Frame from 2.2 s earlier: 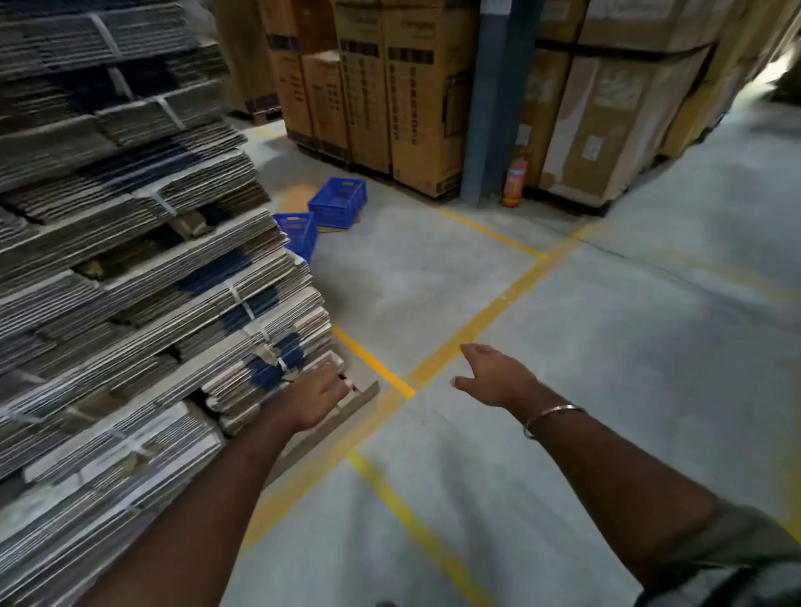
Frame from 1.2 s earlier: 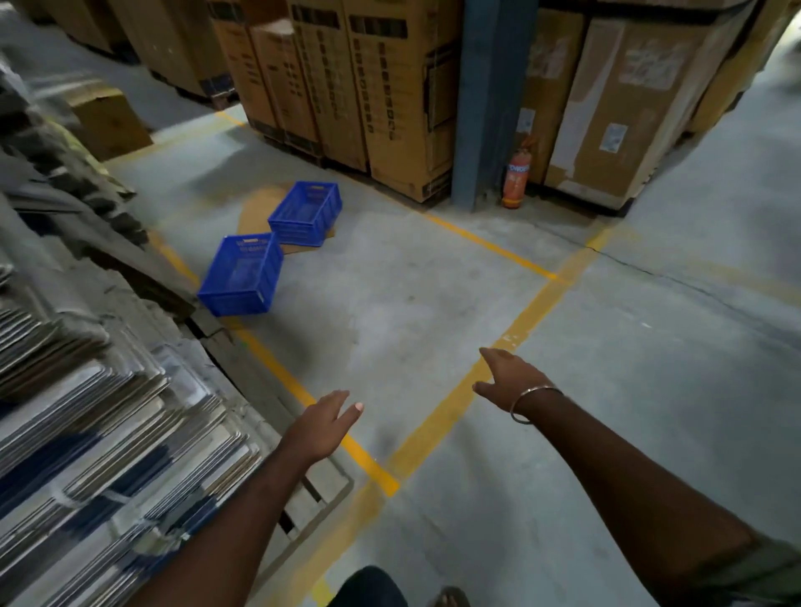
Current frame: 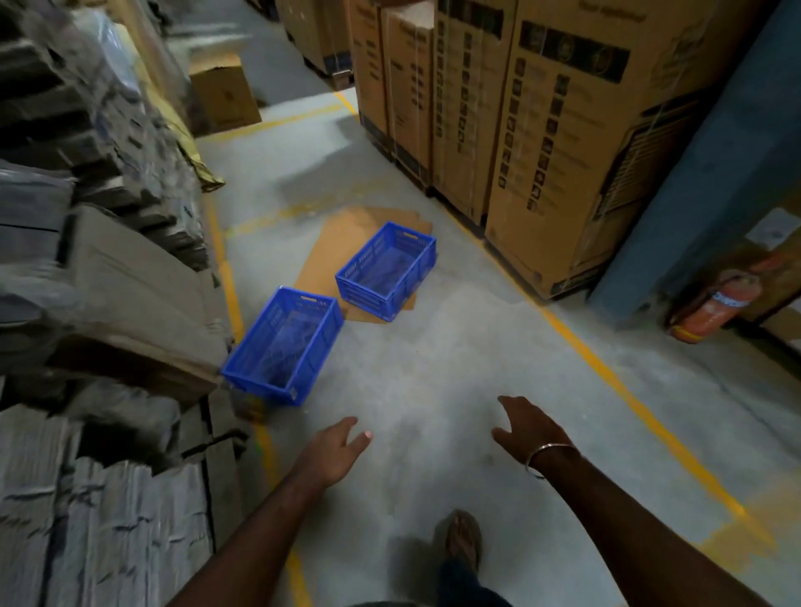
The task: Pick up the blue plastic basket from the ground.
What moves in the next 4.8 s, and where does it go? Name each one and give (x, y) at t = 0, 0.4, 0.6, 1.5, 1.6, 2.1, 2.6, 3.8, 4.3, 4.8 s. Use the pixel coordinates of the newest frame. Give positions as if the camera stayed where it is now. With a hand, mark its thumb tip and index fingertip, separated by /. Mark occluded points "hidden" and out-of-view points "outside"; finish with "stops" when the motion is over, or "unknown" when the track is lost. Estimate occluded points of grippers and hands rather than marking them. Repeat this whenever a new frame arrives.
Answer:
blue plastic basket: (387, 269) (387, 269) (387, 269) (387, 269) (385, 269) (390, 296) (387, 276) (391, 265) (397, 368) (440, 495)
left hand: (369, 434)/(357, 421) (368, 325)/(356, 321) (358, 300)/(348, 302) (370, 235)/(363, 241) (373, 252)/(365, 259) (368, 287)/(359, 296) (342, 252)/(339, 260) (325, 253)/(313, 253) (299, 411)/(280, 411) outside
right hand: (494, 430)/(502, 396) (467, 300)/(471, 288) (453, 264)/(456, 257) (414, 213)/(414, 213) (413, 222)/(414, 221) (418, 240)/(421, 237) (424, 213)/(428, 215) (485, 190)/(471, 156) (522, 299)/(504, 254) (642, 461)/(613, 399)

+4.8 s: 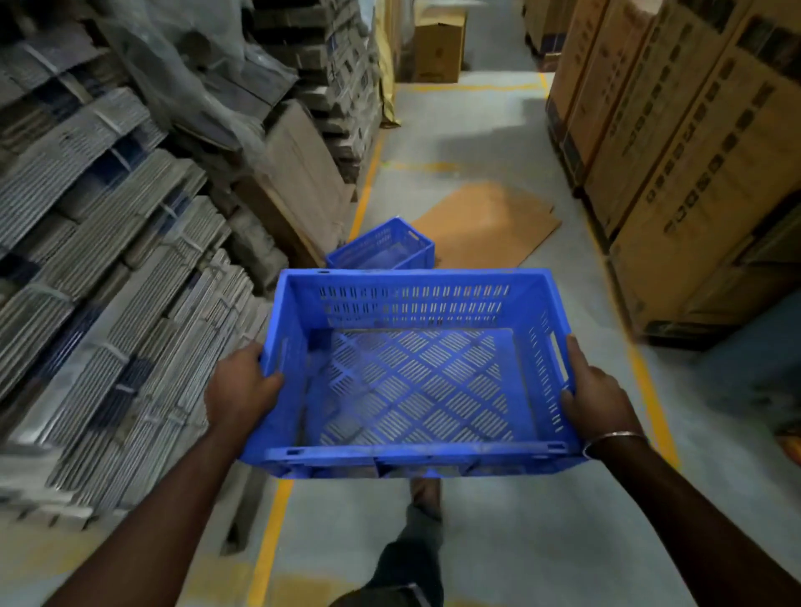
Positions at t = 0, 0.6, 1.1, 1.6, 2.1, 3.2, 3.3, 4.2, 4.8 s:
blue plastic basket: (413, 373) (324, 589) outside outside outside outside outside outside outside
left hand: (280, 379)/(263, 370) outside outside outside unknown
right hand: (568, 392)/(572, 334) outside outside outside outside outside outside outside outside

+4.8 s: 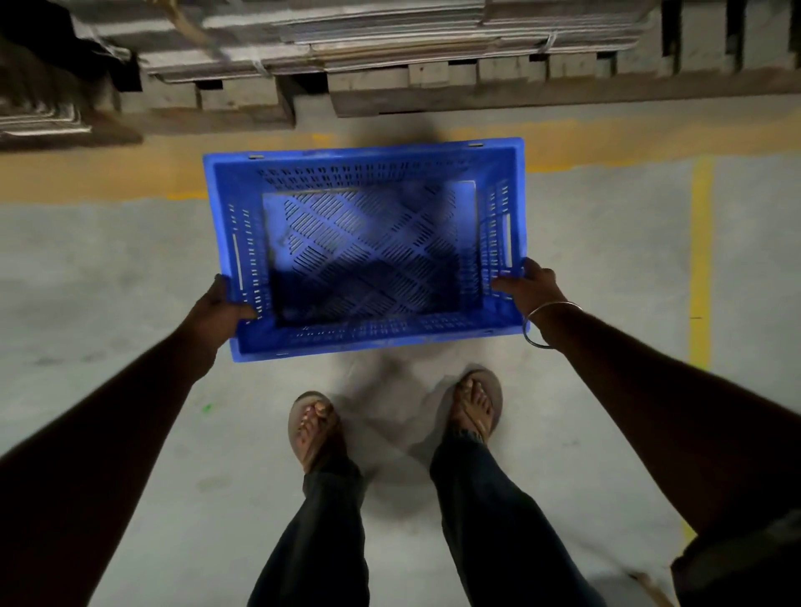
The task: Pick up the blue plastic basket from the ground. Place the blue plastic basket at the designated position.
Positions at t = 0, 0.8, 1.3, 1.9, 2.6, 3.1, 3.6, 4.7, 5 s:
blue plastic basket: (370, 250) (383, 227) (383, 227) (383, 227) hidden hidden hidden hidden hidden
right hand: (490, 285)/(506, 274) outside/(537, 422) unknown

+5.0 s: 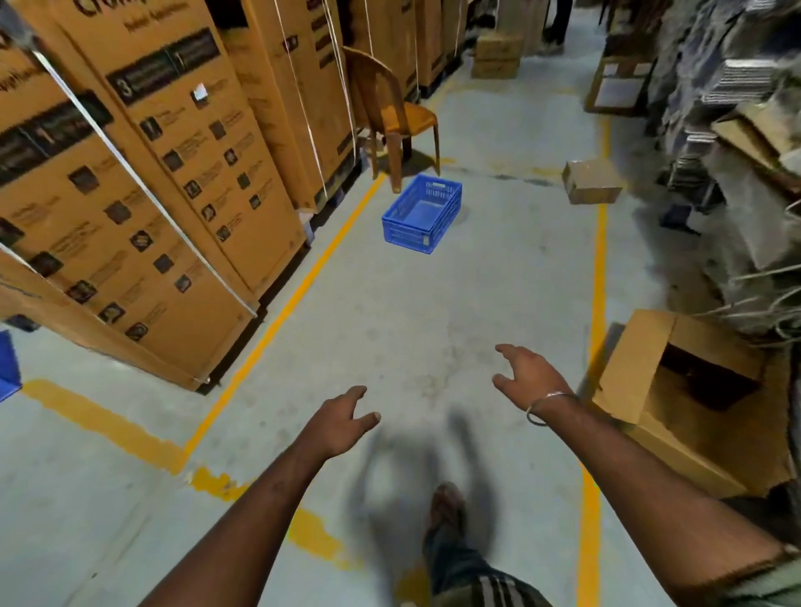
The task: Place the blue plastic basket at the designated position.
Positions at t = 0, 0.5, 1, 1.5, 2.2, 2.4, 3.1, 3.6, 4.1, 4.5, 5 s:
blue plastic basket: (422, 213) (422, 213) (422, 213) (422, 213) (422, 213) (422, 213) (421, 212) (413, 168) (386, 154) (383, 191) (361, 253)
left hand: (377, 414)/(364, 388) (397, 273)/(386, 265) (402, 194)/(393, 195) (425, 147)/(416, 148) (415, 135)/(405, 141) (418, 150)/(405, 157) (415, 220)/(410, 225) (407, 177)/(404, 180) (412, 163)/(413, 169) (437, 200)/(439, 201) (437, 254)/(442, 252)
right hand: (497, 380)/(499, 350) (476, 249)/(480, 234) (464, 173)/(469, 166) (479, 130)/(479, 128) (452, 119)/(453, 121) (445, 130)/(445, 132) (447, 182)/(445, 182) (435, 134)/(431, 137) (392, 107)/(377, 109) (355, 137)/(334, 136) (287, 204)/(265, 211)

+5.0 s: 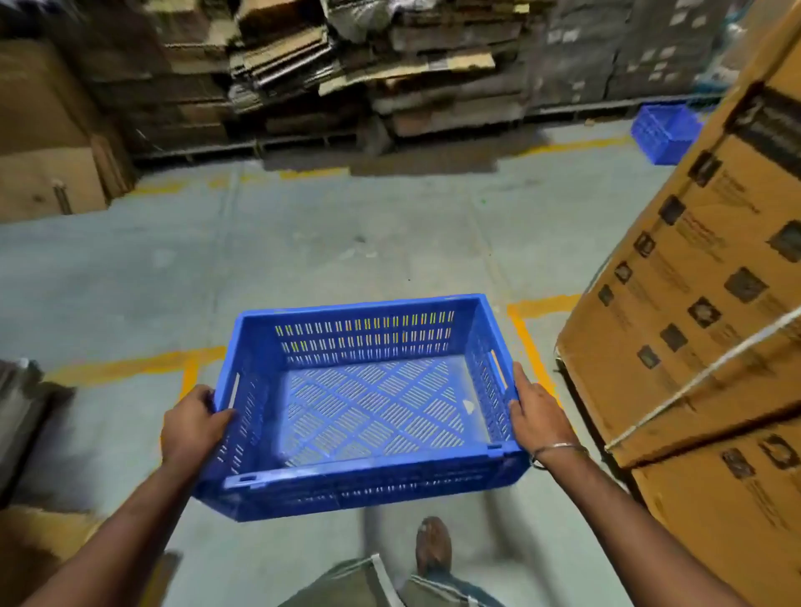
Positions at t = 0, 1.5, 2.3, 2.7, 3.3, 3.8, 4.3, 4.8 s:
blue plastic basket: (369, 408) (187, 147) (47, 128) outside outside outside outside outside
left hand: (230, 413)/(218, 409) (115, 167)/(106, 166) outside outside outside outside outside outside
right hand: (517, 397)/(520, 356) (243, 93)/(232, 79) (86, 73)/(77, 67) outside outside outside outside outside

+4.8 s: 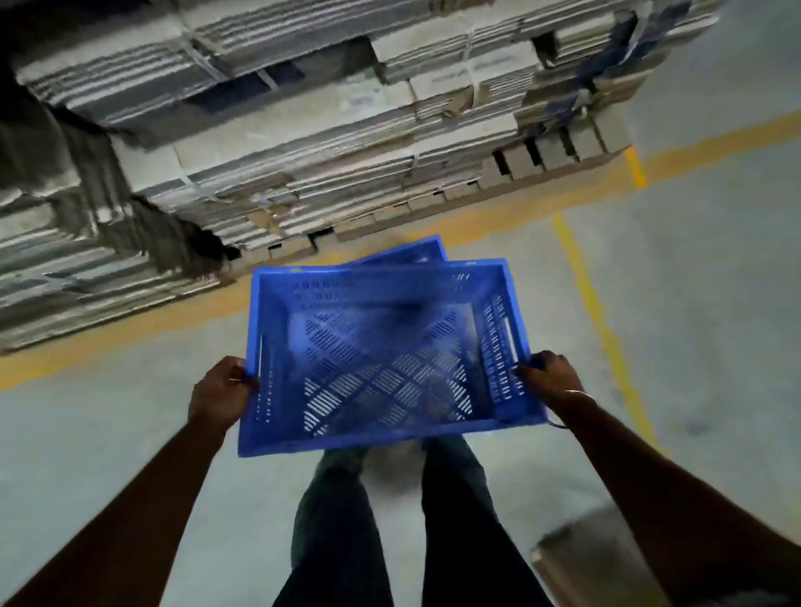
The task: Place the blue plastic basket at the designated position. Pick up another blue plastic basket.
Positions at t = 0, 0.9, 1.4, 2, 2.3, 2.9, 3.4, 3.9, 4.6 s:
blue plastic basket: (390, 357) (378, 309) (375, 306) (377, 301) (377, 301) (377, 301) (377, 301) (377, 301) hidden
left hand: (256, 383)/(253, 377) (302, 351)/(291, 343) (308, 346)/(295, 340) (330, 370)/(307, 348) (336, 381)/(305, 350) (378, 429)/(352, 375) (412, 406)/(399, 340) (713, 347)/(702, 292) outside
right hand: (514, 369)/(527, 368) (470, 303)/(478, 294) (464, 307)/(474, 286) (456, 322)/(458, 303) (457, 325)/(457, 291) (511, 370)/(508, 320) (606, 398)/(614, 349) outside outside

